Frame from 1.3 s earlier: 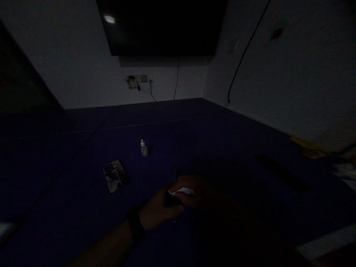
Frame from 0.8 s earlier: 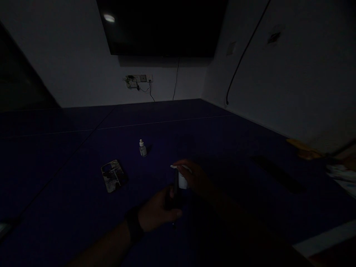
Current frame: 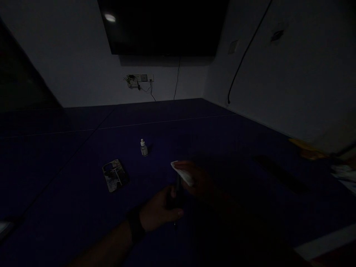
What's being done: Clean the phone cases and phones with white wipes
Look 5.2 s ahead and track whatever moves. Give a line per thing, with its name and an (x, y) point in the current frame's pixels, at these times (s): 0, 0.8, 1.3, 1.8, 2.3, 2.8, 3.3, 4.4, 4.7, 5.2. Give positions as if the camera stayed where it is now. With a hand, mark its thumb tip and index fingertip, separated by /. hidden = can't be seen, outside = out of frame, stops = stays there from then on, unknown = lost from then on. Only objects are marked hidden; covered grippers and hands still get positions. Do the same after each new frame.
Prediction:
white wipe: (183, 173) (181, 190) (179, 180) (180, 173) (181, 172) (178, 180) (177, 178) (178, 173) (177, 177) (177, 177)
left hand: (185, 214)/(183, 197) (183, 209)/(185, 195) (182, 209)/(180, 197) (182, 210)/(181, 197) (182, 210)/(182, 196) (181, 206)/(181, 196) (179, 201)/(176, 197) (180, 206)/(179, 196) (179, 205)/(179, 196) (178, 203)/(176, 198)
right hand: (184, 180)/(174, 168) (181, 198)/(168, 188) (181, 190)/(175, 179) (184, 184)/(184, 181) (182, 173)/(178, 168) (179, 190)/(170, 172) (181, 183)/(168, 170) (180, 182)/(170, 163) (182, 184)/(166, 174) (181, 185)/(166, 172)

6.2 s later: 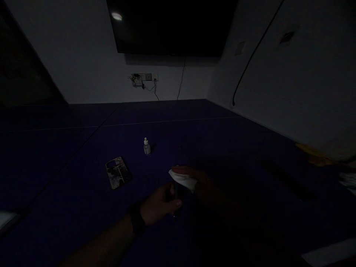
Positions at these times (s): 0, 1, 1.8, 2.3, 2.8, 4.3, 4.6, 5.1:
blue smartphone: (176, 191) (178, 192) (178, 192) (178, 193) (178, 194) (178, 192) (177, 205) (175, 169)
white wipe: (183, 179) (185, 175) (181, 175) (181, 178) (181, 180) (180, 169) (176, 187) (176, 196)
left hand: (182, 203)/(181, 196) (184, 205)/(185, 192) (183, 205)/(182, 193) (183, 203)/(184, 196) (181, 202)/(182, 192) (179, 222)/(182, 194) (182, 228)/(187, 191) (180, 216)/(183, 191)
right hand: (183, 181)/(173, 173) (184, 173)/(176, 170) (184, 168)/(183, 181) (187, 172)/(182, 186) (186, 175)/(185, 191) (188, 183)/(172, 168) (187, 200)/(170, 186) (189, 219)/(170, 204)

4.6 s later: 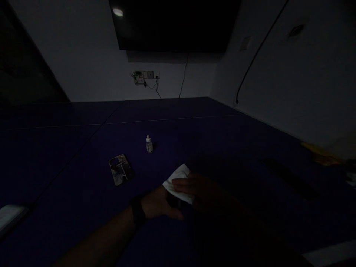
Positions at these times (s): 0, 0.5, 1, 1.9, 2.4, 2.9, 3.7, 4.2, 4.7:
blue smartphone: (180, 202) (178, 167) (181, 199) (182, 191) (176, 165) (175, 165) (176, 185) (178, 200) (179, 198)
white wipe: (179, 184) (179, 193) (179, 180) (187, 167) (176, 191) (175, 189) (179, 189) (178, 182) (181, 175)
left hand: (185, 224)/(190, 188) (182, 212)/(186, 188) (184, 227)/(188, 185) (184, 232)/(184, 193) (181, 194)/(183, 188) (180, 218)/(186, 189) (181, 222)/(186, 185) (182, 219)/(186, 188) unknown
right hand: (189, 197)/(173, 183) (191, 216)/(173, 201) (189, 198)/(174, 182) (188, 175)/(179, 168) (189, 211)/(171, 197) (186, 208)/(169, 194) (189, 207)/(173, 195) (188, 204)/(173, 190) (190, 191)/(176, 179)

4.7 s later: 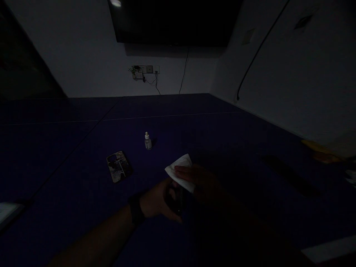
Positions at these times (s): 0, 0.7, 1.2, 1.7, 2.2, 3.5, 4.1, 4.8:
blue smartphone: (177, 195) (178, 192) (173, 193) (172, 182) (170, 181) (168, 181) (165, 184) (165, 184)
white wipe: (180, 172) (184, 164) (187, 170) (188, 169) (183, 171) stops
right hand: (189, 188)/(175, 177) (191, 178)/(180, 163) (188, 202)/(177, 167) (187, 193)/(177, 169) (183, 192)/(176, 170) (191, 183)/(175, 173) (195, 187)/(179, 174) (191, 185)/(177, 178)

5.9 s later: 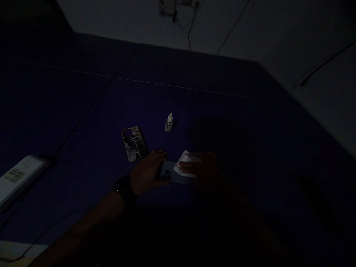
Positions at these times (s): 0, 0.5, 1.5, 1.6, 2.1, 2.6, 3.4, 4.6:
white wipe: (185, 163) (177, 163) (179, 163) (176, 163) (183, 163) (203, 167) (210, 177) (202, 173)
right hand: (190, 178)/(177, 168) (185, 177)/(171, 166) (188, 179)/(173, 166) (184, 179)/(170, 166) (191, 179)/(176, 166) (210, 180)/(194, 165) (218, 194)/(200, 178) (207, 189)/(192, 172)

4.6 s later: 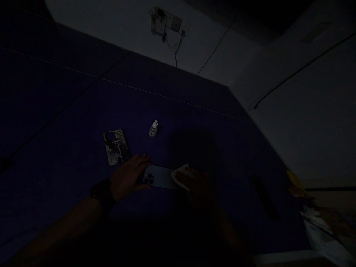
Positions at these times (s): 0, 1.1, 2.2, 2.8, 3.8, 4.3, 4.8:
white wipe: (181, 177) (177, 175) (181, 172) (177, 176) (176, 180) (177, 181) (175, 182)
right hand: (185, 191)/(173, 176) (181, 190)/(171, 174) (178, 188)/(174, 176) (182, 175)/(179, 174) (175, 172)/(179, 178) (175, 174)/(180, 179) (171, 176)/(176, 179)

